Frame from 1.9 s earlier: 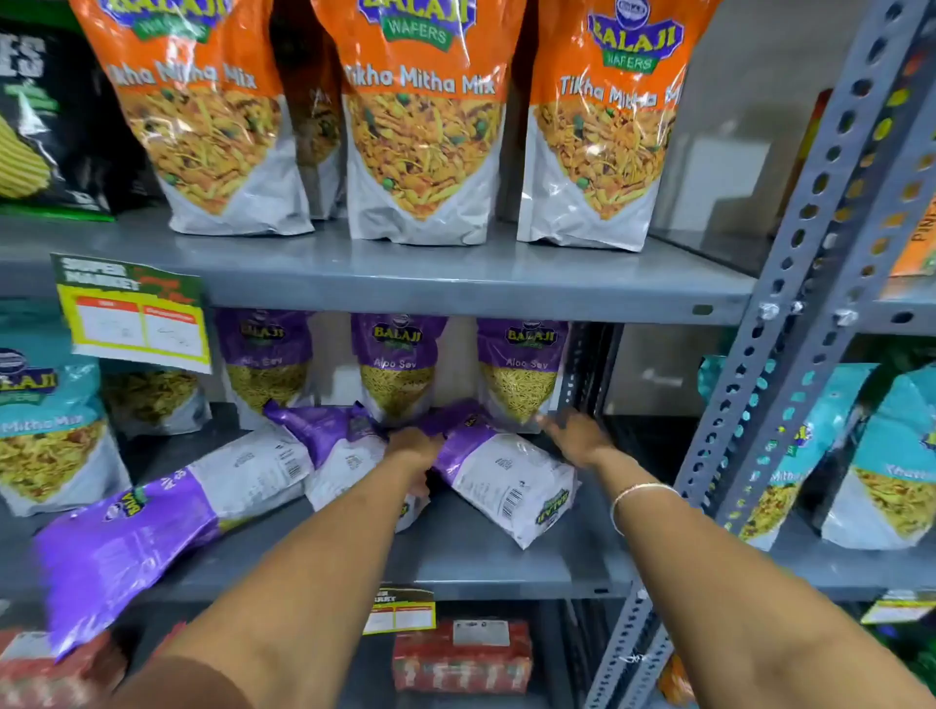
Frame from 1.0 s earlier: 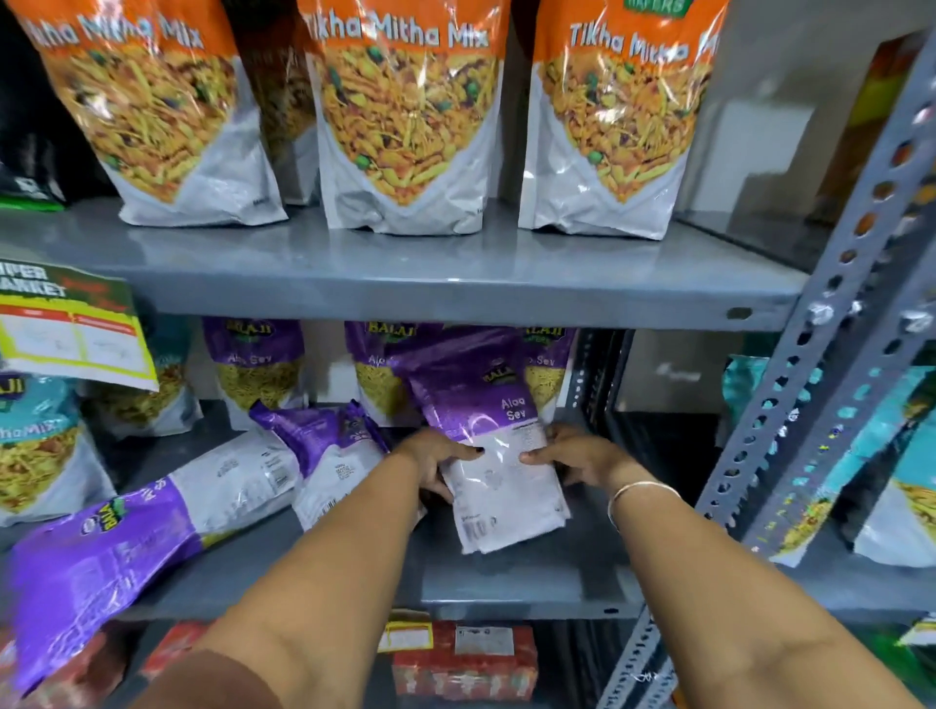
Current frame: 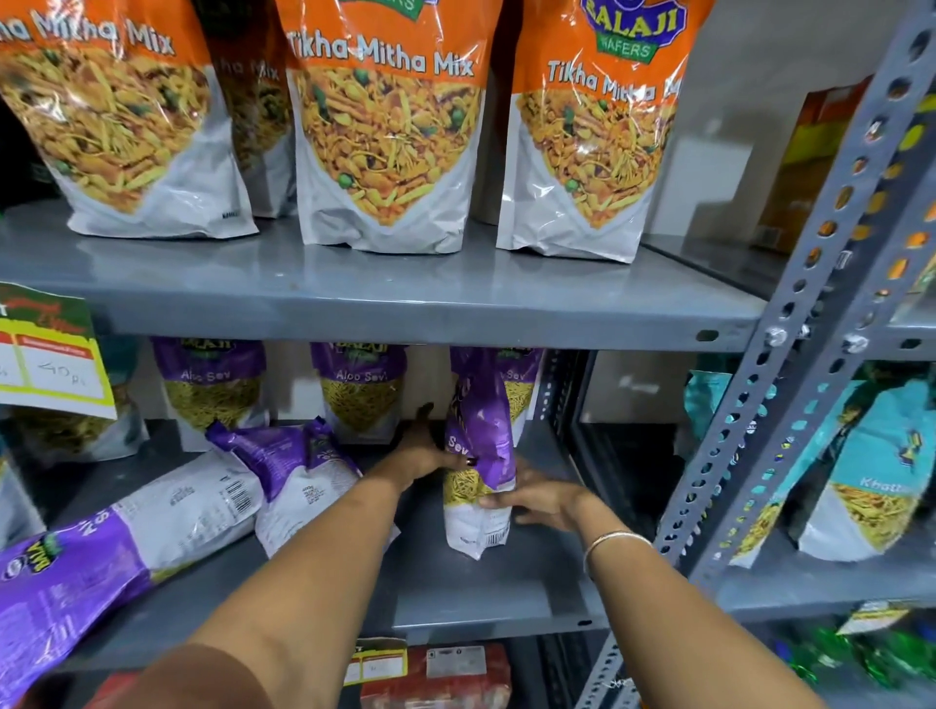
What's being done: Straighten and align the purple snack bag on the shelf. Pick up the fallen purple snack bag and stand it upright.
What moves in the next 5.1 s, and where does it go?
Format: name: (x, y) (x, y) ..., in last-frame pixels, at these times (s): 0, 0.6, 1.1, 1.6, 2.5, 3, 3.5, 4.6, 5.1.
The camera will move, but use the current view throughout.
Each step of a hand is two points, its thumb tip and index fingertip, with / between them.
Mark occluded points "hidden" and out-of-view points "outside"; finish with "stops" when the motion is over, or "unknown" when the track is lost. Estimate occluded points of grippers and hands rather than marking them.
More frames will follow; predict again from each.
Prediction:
purple Aloo Sev snack bag: (480, 446) (505, 438) (505, 436) (510, 478) (525, 467) stops
purple Aloo Sev snack bag: (297, 482) (297, 482) (297, 482) (297, 482) (297, 482) (297, 482) (290, 503) (305, 448) (323, 443)
left hand: (479, 472)/(441, 421) (473, 483)/(466, 447) (478, 490)/(469, 452) (479, 541)/(468, 489) (375, 468)/(371, 476) (288, 487)/(276, 508) (315, 508)/(304, 528) (289, 485)/(288, 464) (291, 490)/(292, 429)
right hand: (478, 506)/(487, 465) (526, 485)/(515, 452) (506, 478)/(511, 455) (512, 528)/(525, 498) unknown

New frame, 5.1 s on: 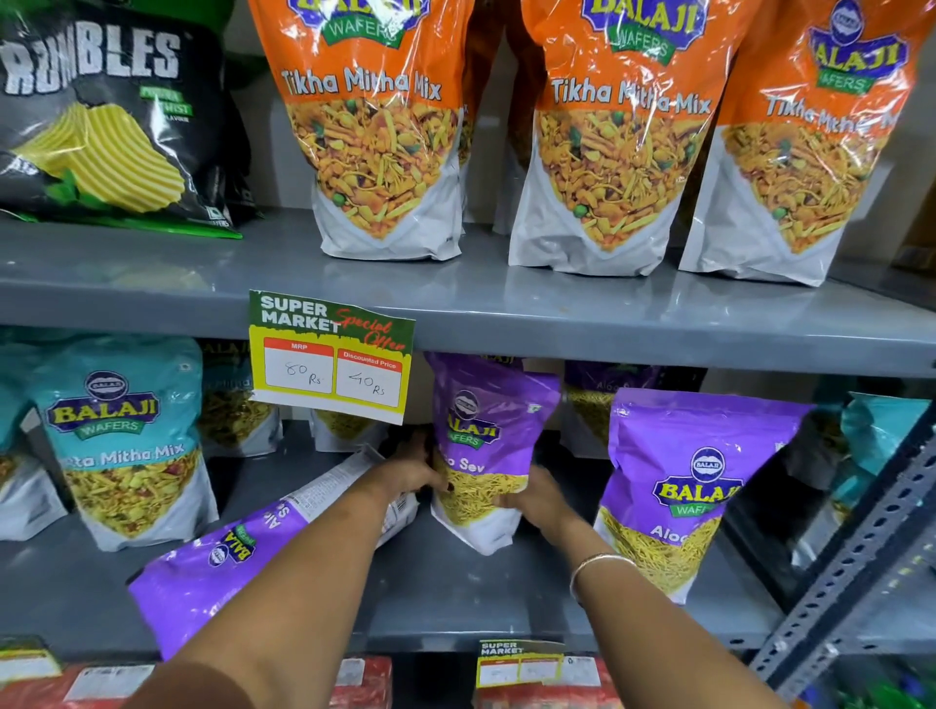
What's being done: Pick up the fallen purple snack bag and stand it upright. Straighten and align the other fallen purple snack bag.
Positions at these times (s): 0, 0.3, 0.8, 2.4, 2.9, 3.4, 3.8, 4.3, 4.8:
purple Aloo Sev snack bag: (484, 450) (482, 449) (483, 451) (488, 485) stops
purple Aloo Sev snack bag: (263, 545) (263, 545) (263, 545) (263, 545) (284, 551) (289, 549) (290, 509) (314, 449) (323, 449)
left hand: (448, 493)/(435, 435) (454, 490)/(443, 449) (463, 498)/(449, 458) (368, 540)/(364, 549) unknown
right hand: (488, 509)/(490, 478) (497, 497)/(498, 464) (486, 484)/(494, 458) (460, 558)/(504, 597) (323, 482)/(347, 457) (332, 504)/(355, 460) (353, 492)/(385, 456) (298, 508)/(335, 506) (322, 502)/(352, 485)

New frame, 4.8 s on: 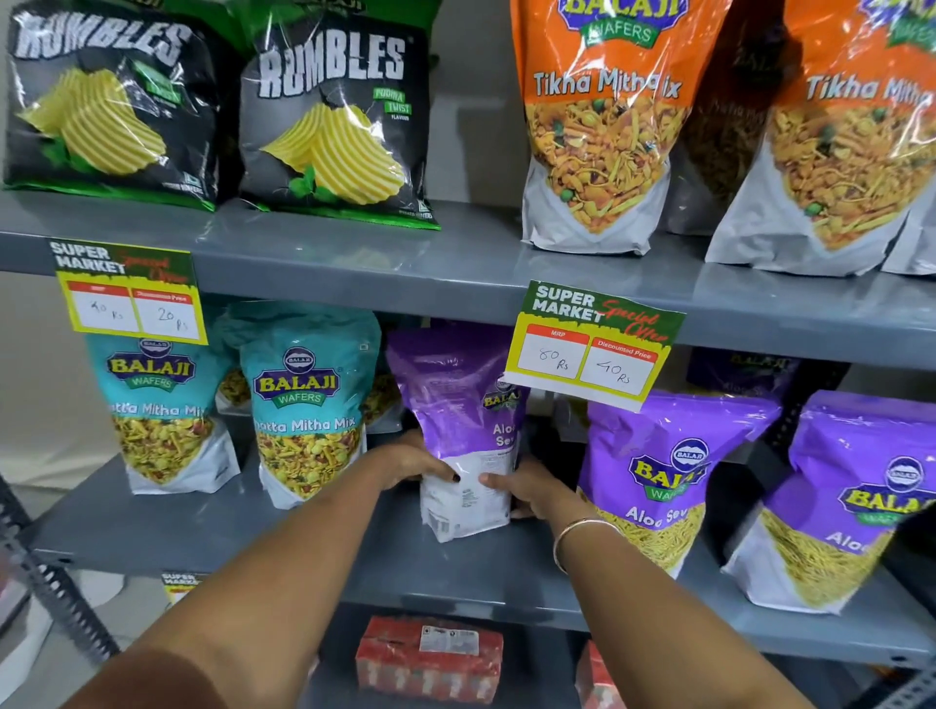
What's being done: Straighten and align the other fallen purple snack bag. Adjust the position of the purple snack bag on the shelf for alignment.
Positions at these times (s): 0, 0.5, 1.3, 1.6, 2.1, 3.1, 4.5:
purple Aloo Sev snack bag: (461, 431) (474, 430) (475, 426) (474, 425) (472, 453) (479, 475) (444, 468)
left hand: (459, 487)/(454, 456) (465, 471)/(433, 420) (453, 471)/(442, 431) (454, 471)/(443, 430) (450, 504)/(439, 456) (425, 412)/(424, 402) (384, 404)/(379, 398)
right hand: (475, 481)/(493, 467) (473, 497)/(472, 468) (485, 466)/(496, 437) (481, 452)/(501, 430) (474, 487)/(506, 463) (509, 509)/(519, 486) (492, 496)/(504, 488)

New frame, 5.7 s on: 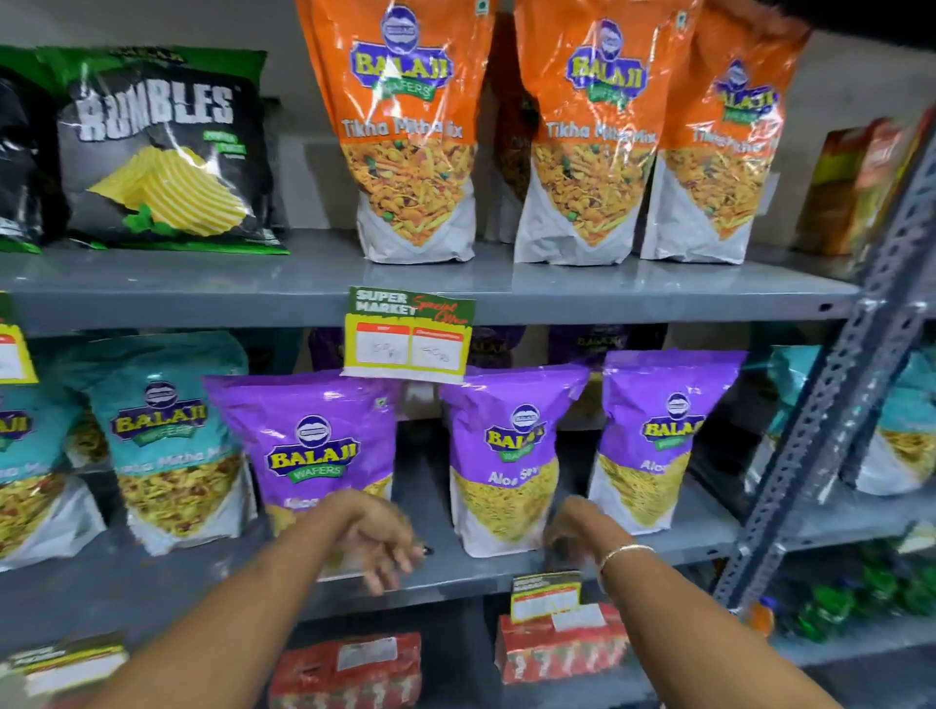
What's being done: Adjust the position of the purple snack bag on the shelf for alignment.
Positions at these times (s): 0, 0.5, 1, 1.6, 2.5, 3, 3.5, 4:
purple Aloo Sev snack bag: (658, 436) (658, 436) (658, 436) (658, 436) (669, 430) (684, 430) stops
left hand: (443, 543)/(442, 548) (483, 512)/(448, 478) (491, 509)/(456, 476) unknown
right hand: (540, 533)/(557, 523) (501, 512)/(516, 484) (525, 504)/(529, 477) (627, 547)/(649, 545) (681, 515)/(675, 472) (676, 521)/(695, 531) (532, 509)/(533, 466) (528, 503)/(546, 467)

